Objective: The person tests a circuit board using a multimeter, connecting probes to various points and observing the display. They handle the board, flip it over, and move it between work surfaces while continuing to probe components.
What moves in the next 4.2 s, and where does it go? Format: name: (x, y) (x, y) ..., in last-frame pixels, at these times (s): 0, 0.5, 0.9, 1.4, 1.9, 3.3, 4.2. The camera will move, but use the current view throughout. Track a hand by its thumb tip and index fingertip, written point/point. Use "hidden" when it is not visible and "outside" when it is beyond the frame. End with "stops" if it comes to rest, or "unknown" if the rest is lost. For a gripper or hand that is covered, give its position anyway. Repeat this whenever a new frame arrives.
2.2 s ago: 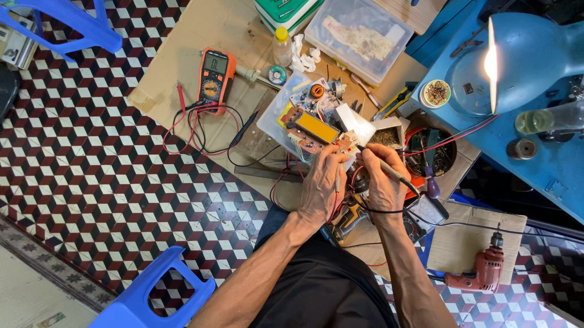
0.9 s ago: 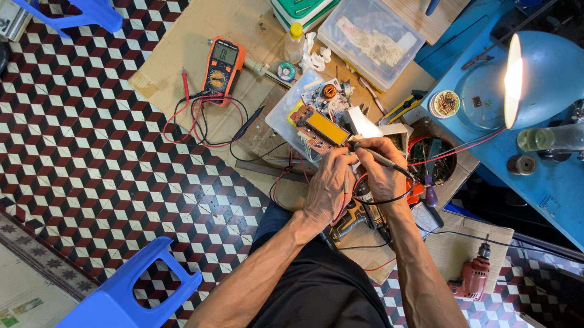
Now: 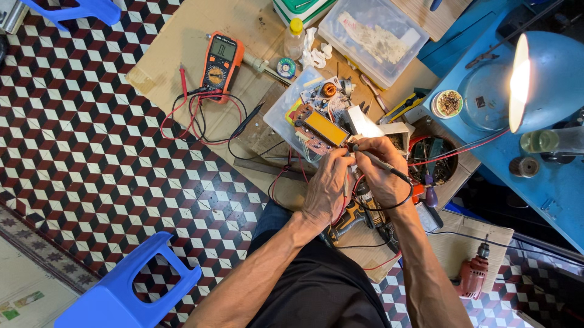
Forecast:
red multimeter probe: (347, 179) (346, 177) (346, 177) (346, 175) (344, 175) (257, 174) (283, 125)
black multimeter probe: (380, 163) (373, 167) (374, 166) (373, 165) (374, 169) (362, 205) (343, 165)
left hand: (349, 173)/(351, 159) (349, 173)/(347, 158) (350, 172)/(347, 158) (351, 173)/(348, 157) (349, 172)/(348, 157) (263, 170)/(260, 162) (273, 123)/(280, 112)
right hand: (358, 154)/(361, 148) (356, 162)/(357, 153) (355, 158)/(357, 150) (356, 157)/(357, 148) (356, 157)/(359, 147) (350, 185)/(351, 174) (338, 152)/(349, 137)

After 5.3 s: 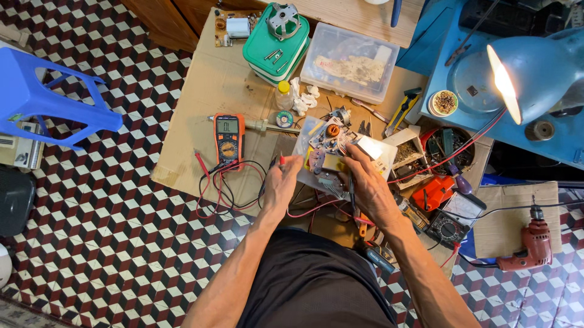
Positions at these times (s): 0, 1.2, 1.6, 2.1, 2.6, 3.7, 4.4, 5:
brown circuit board with yellow display: (336, 167) (341, 158) (345, 165) (347, 167) (341, 185) (333, 190) (327, 199) (327, 188)
red multimeter probe: (282, 164) (304, 156) (303, 160) (303, 163) (295, 177) (292, 179) (285, 190) (284, 197)
black multimeter probe: (352, 190) (368, 167) (387, 186) (404, 183) (404, 195) (418, 224) (354, 204) (350, 204)
clear plastic box used as work surface: (339, 155) (339, 155) (339, 155) (347, 148) (342, 164) (333, 165) stops
white circuit board with copper coil: (345, 142) (345, 142) (345, 142) (352, 133) (346, 151) stops
left hand: (300, 160)/(299, 164) (323, 156)/(324, 163) (319, 161)/(318, 167) (319, 164)/(317, 166) (312, 179)/(309, 179) (311, 182)/(305, 180) (305, 187)/(304, 186) (304, 189)/(306, 186)
right hand: (341, 178)/(344, 160) (355, 160)/(360, 149) (369, 162)/(371, 154) (395, 161)/(387, 150) (387, 182)/(385, 164) (400, 211)/(401, 200) (337, 200)/(335, 191) (333, 196)/(331, 187)

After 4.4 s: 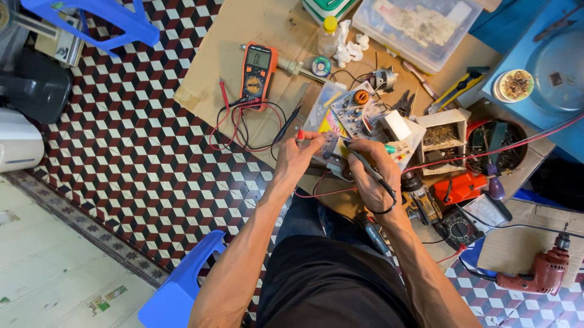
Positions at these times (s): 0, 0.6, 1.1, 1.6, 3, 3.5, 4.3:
brown circuit board with yellow display: (342, 162) (341, 143) (339, 139) (339, 140) (341, 136) (342, 139) (337, 147)
right hand: (352, 160)/(352, 149) (348, 154)/(349, 144) (347, 152)/(347, 143) (345, 154)/(346, 144) (351, 147)/(352, 136) (355, 146)/(354, 135) (346, 150)/(348, 140)

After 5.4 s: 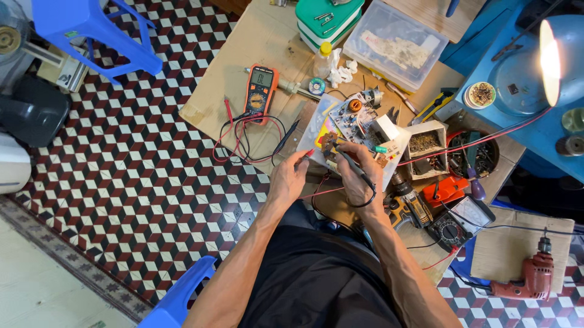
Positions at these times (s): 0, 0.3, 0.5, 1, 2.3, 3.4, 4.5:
brown circuit board with yellow display: (341, 151) (336, 149) (337, 145) (336, 143) (332, 142) (331, 142) (336, 142)
red multimeter probe: (304, 158) (307, 145) (311, 139) stops
black multimeter probe: (354, 167) (351, 164) (352, 163) (351, 161) (347, 153) (348, 149) (353, 153)
left hand: (308, 159)/(307, 147) (311, 148)/(313, 140) (313, 141)/(314, 136) (315, 144)/(316, 138) stops
right hand: (339, 157)/(342, 148) (338, 155)/(340, 148) (338, 152)/(340, 147) (336, 149)/(338, 141) (331, 147)/(333, 141) (331, 145)/(334, 141) (337, 147)/(339, 141)

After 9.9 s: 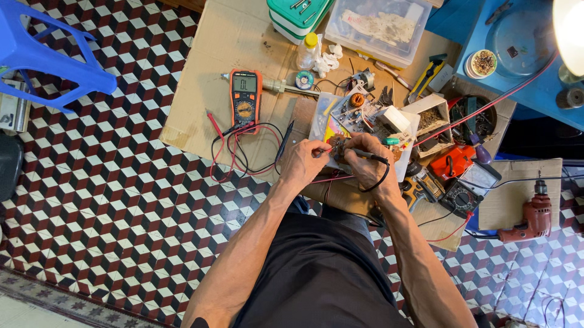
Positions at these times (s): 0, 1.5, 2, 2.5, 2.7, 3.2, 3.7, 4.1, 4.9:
brown circuit board with yellow display: (346, 150) (382, 162) (382, 162) (382, 162) (382, 162) (382, 162) (375, 159) (396, 146) (372, 160)
red multimeter probe: (321, 152) (334, 155) (388, 176) (394, 174) (396, 178) (427, 212) (408, 198) (410, 196) hidden
black multimeter probe: (368, 156) (443, 177) (431, 177) (427, 179) (433, 182) (446, 221) (413, 180) hidden hidden
left hand: (327, 156)/(328, 148) (338, 156)/(334, 148) (389, 175)/(381, 166) (393, 174)/(385, 169) (393, 179)/(384, 173) (423, 200)/(416, 190) (363, 168)/(365, 138) (391, 157)/(383, 131) (367, 174)/(357, 153)
right hand: (350, 152)/(349, 146) (431, 166)/(436, 157) (413, 167)/(411, 161) (413, 173)/(411, 165) (419, 174)/(418, 166) (423, 216)/(410, 195) (433, 197)/(432, 179) (432, 155)/(420, 146) (396, 135)/(406, 117)

